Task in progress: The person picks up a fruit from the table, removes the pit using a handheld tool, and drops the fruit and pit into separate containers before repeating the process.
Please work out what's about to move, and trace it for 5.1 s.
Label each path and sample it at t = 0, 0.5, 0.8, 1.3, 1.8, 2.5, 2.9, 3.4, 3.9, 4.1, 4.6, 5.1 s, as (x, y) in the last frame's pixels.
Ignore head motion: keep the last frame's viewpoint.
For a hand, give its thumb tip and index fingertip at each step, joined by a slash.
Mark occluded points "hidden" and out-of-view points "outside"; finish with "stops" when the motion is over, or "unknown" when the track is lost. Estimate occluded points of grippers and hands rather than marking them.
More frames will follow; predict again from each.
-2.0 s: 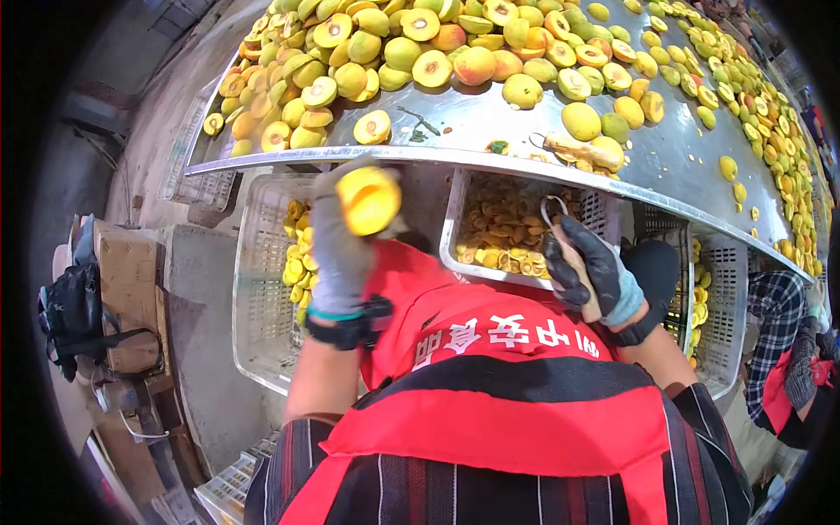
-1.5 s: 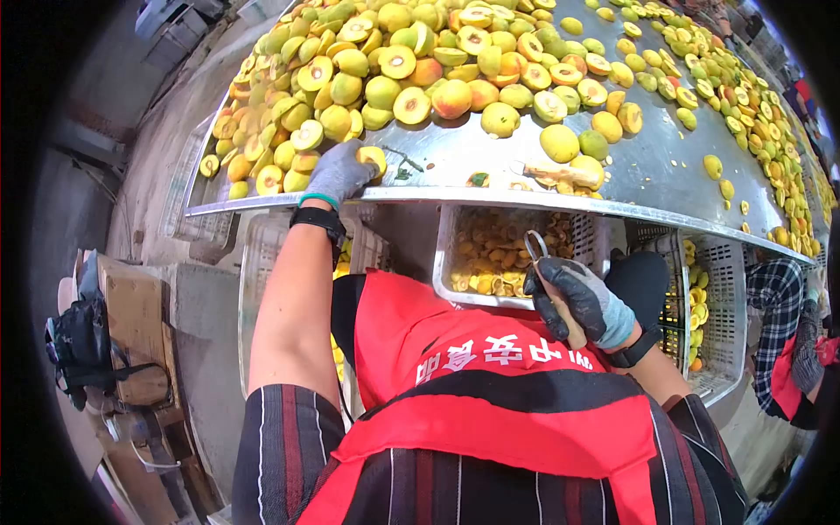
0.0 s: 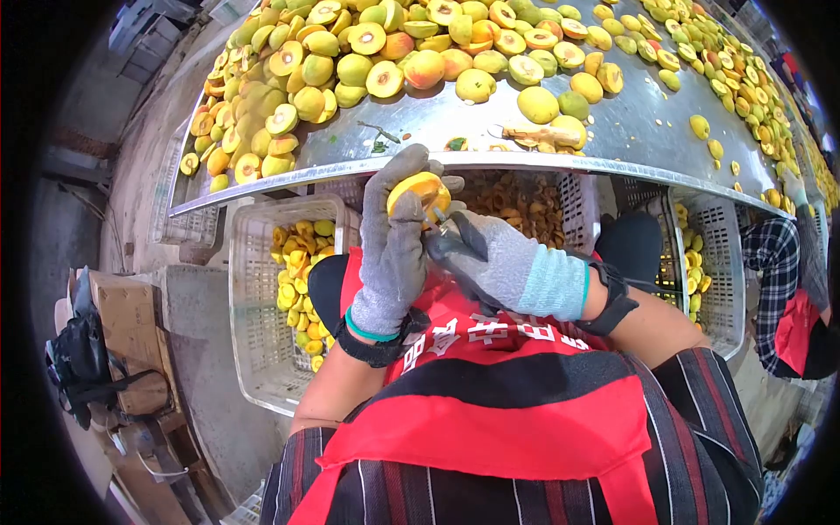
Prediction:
wooden-handled pitting tool: (453, 236) (472, 277) (483, 266) (482, 268) (553, 256) (529, 240) (499, 241) (510, 252) (500, 248) (484, 244) (510, 262) (498, 276)
yellow peach half: (419, 196) (420, 197) (420, 206) (449, 192) hidden hidden hidden hidden hidden hidden hidden hidden
yellow peach half: (282, 144) (282, 144) (282, 144) (282, 144) (282, 144) (278, 124) (423, 186) (447, 207) (456, 213) (462, 212) (458, 200) (454, 207)
peach pit with flesh: hidden hidden hidden (448, 211) (529, 216) (504, 190) (465, 187) (481, 190) hidden hidden hidden hidden
peach pit with flesh: hidden hidden hidden hidden hidden hidden (422, 185) (450, 207) hidden hidden hidden hidden
left hand: (405, 199)/(411, 155) (410, 206)/(410, 159) (409, 209)/(422, 164) (412, 181)/(437, 157) (298, 223)/(301, 216) (272, 117)/(283, 113) (380, 174)/(431, 170) (416, 186)/(456, 178) (438, 189)/(464, 181) (438, 184)/(463, 182) (450, 193)/(459, 186) (449, 204)/(450, 177)
right hand: (430, 248)/(440, 253) (436, 233)/(441, 277) (450, 219)/(449, 269) (458, 238)/(454, 267) (542, 222)/(545, 260) (509, 224)/(501, 239) (473, 236)/(468, 245) (484, 237)/(489, 253) (480, 243)/(484, 250) (472, 254)/(475, 250) (482, 240)/(480, 259) (463, 278)/(472, 280)

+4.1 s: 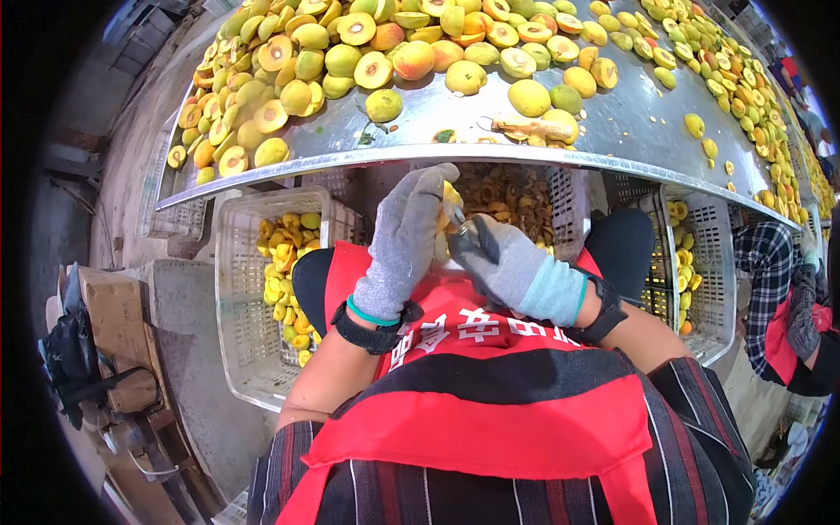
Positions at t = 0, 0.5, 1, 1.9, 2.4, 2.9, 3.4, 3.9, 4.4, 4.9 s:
wooden-handled pitting tool: (470, 239) (497, 259) (484, 273) (516, 257) (528, 262) (544, 249) (526, 220) (482, 241) (479, 262) (460, 234)
yellow peach half: (448, 206) (444, 193) (440, 201) (462, 187) (435, 184) hidden hidden hidden hidden hidden
yellow-green peach half: (383, 105) (383, 105) (383, 105) (383, 105) (383, 105) (383, 105) (414, 119) (410, 184) (418, 196) (433, 192)
peach pit with flesh: hidden hidden hidden (467, 200) (496, 190) hidden hidden hidden hidden hidden
peach pit with flesh: hidden hidden hidden hidden hidden hidden (421, 118) (413, 184) (421, 199) hidden
left hand: (423, 177)/(450, 175) (435, 186)/(446, 179) (434, 198)/(436, 170) (442, 171)/(466, 149) (401, 170)/(435, 166) (359, 118)/(341, 95) (394, 118)/(419, 93) (360, 159)/(404, 135) (385, 174)/(411, 143) (406, 187)/(425, 150)
right hand: (457, 250)/(460, 245) (468, 236)/(466, 254) (447, 275)/(456, 277) (490, 212)/(486, 250) (511, 239)/(497, 258) (544, 205)/(531, 257) (507, 203)/(502, 219) (455, 220)/(453, 237) (443, 239)/(447, 258) (442, 252)/(444, 266)

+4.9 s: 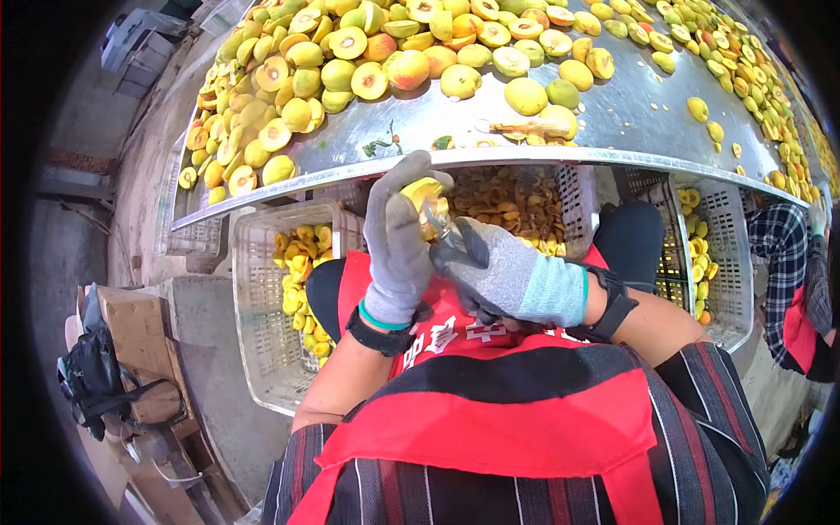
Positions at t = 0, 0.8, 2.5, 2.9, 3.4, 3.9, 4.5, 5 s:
wooden-handled pitting tool: (454, 241) (479, 284) (542, 239) (534, 242) (519, 228) (476, 226) (469, 243) (475, 263)
yellow-green peach half: (424, 203) (429, 209) (298, 246) hidden hidden hidden hidden hidden
yellow peach half: (297, 114) (297, 114) (297, 114) (294, 110) (343, 152) (433, 207) (444, 218) (451, 220)
peach pit with flesh: hidden hidden (518, 183) (513, 209) hidden hidden hidden hidden
left hand: (395, 202)/(415, 162) (415, 197)/(425, 170) (283, 241)/(292, 231) (300, 115)/(276, 105) (315, 150)/(352, 131) (402, 186)/(439, 168) (432, 192)/(448, 184) (434, 185)/(455, 186)
right hand: (436, 261)/(441, 273) (442, 271)/(448, 290) (520, 222)/(505, 217) (519, 230)/(510, 212) (511, 191)/(489, 210) (462, 250)/(474, 229) (458, 252)/(465, 242) (448, 269)/(449, 269)

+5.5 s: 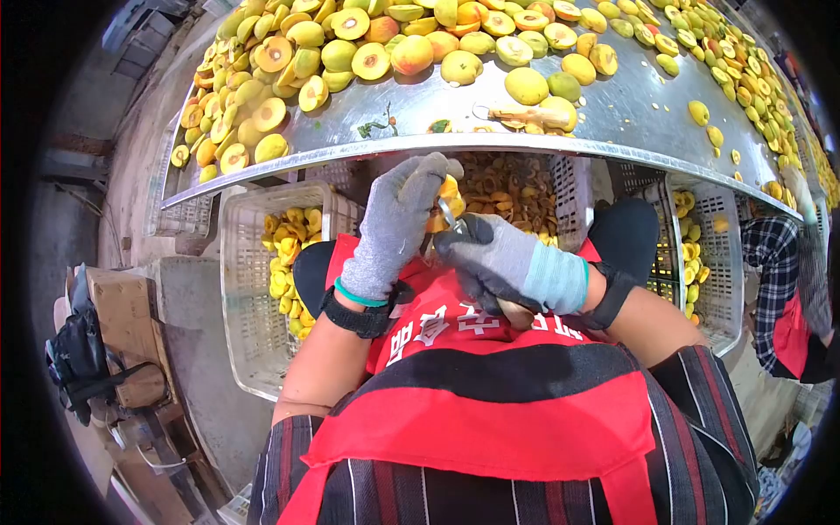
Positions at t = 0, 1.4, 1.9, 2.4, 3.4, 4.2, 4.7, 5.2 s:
wooden-handled pitting tool: (478, 265) (470, 266) (510, 224) (506, 231) (450, 221) (457, 251) (453, 255) (461, 274)
yellow peach half: (446, 201) (435, 187) (282, 207) hidden hidden hidden hidden hidden
yellow peach half: (235, 159) (235, 159) (235, 159) (234, 157) (389, 173) (412, 191) (408, 194) (418, 201)
left hand: (440, 174)/(459, 176) (397, 162)/(443, 143) (252, 198)/(311, 177) (247, 159)/(230, 161) (322, 157)/(371, 121) (381, 168)/(408, 144) (397, 177)/(413, 150) (413, 182)/(425, 164)
right hand: (438, 250)/(449, 258) (449, 228)/(438, 262) (510, 173)/(492, 213) (504, 184)/(484, 227) (422, 208)/(427, 217) (421, 225)/(426, 241) (418, 243)/(427, 265) (416, 274)/(426, 278)

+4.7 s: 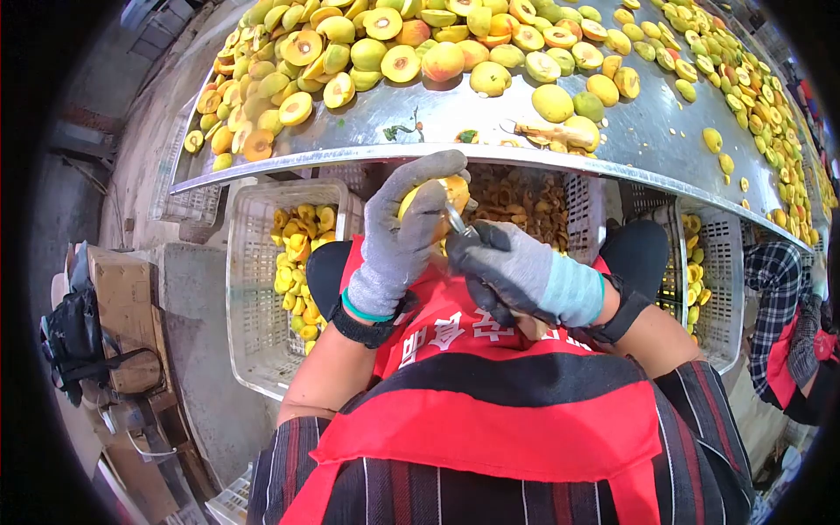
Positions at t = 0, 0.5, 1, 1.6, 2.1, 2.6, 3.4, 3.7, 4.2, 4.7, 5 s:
wooden-handled pitting tool: (486, 268) (492, 287) (504, 270) (553, 241) (541, 250) (503, 205) (482, 227) (473, 229) (464, 250) (475, 263) (495, 294)
yellow peach half: (437, 202) (446, 210) (450, 203) (327, 201) hidden hidden hidden hidden hidden hidden hidden
red-blushed peach half: (295, 109) (295, 109) (295, 109) (295, 109) (298, 108) (446, 187) (436, 203) (436, 209) (430, 225) (434, 211) (440, 219)
left hand: (439, 187)/(453, 160) (451, 192)/(462, 174) (449, 196)/(454, 157) (288, 190)/(315, 172) (311, 120)/(295, 98) (449, 214)/(444, 148) (424, 224)/(425, 149) (457, 228)/(419, 158) (429, 195)/(453, 175) (435, 199)/(445, 176) (439, 202)/(454, 180)
right hand: (453, 253)/(458, 276) (450, 284)/(456, 288) (481, 229)/(475, 266) (549, 200)/(534, 229) (535, 212)/(518, 243) (475, 163)/(463, 173) (469, 244)/(492, 221) (459, 257)/(474, 234) (452, 272)/(459, 267) (442, 268)/(450, 276) (450, 270)/(452, 283)

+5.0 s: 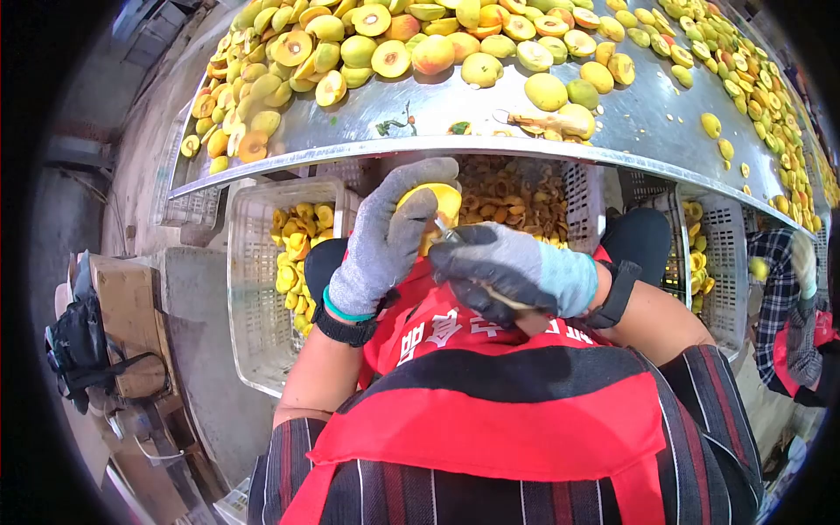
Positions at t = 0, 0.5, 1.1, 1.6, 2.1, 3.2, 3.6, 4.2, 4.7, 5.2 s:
wooden-handled pitting tool: (488, 285) (489, 272) (481, 278) (511, 220) (526, 234) (459, 201) (444, 218) (445, 229) (489, 265) (489, 257)
red-blushed peach half: (432, 211) (430, 207) (442, 197) (365, 193) hidden hidden hidden hidden hidden hidden
orange peach half: (252, 147) (252, 147) (252, 147) (252, 147) (248, 145) (411, 183) (406, 192) (415, 195) (432, 202) (439, 200)
left hand: (427, 193)/(443, 171) (420, 200)/(436, 158) (413, 177)/(435, 149) (309, 186)/(351, 154) (241, 147)/(225, 139) (372, 173)/(391, 146) (375, 180)/(395, 149) (408, 187)/(403, 156) (422, 192)/(431, 161) (430, 198)/(441, 153)
right hand: (440, 261)/(444, 275) (457, 232)/(455, 269) (457, 235)/(453, 271) (495, 194)/(481, 209) (521, 193)/(506, 230) (450, 220)/(457, 215) (444, 233)/(463, 222) (432, 241)/(443, 228) (448, 244)/(448, 265) (462, 218)/(461, 260)

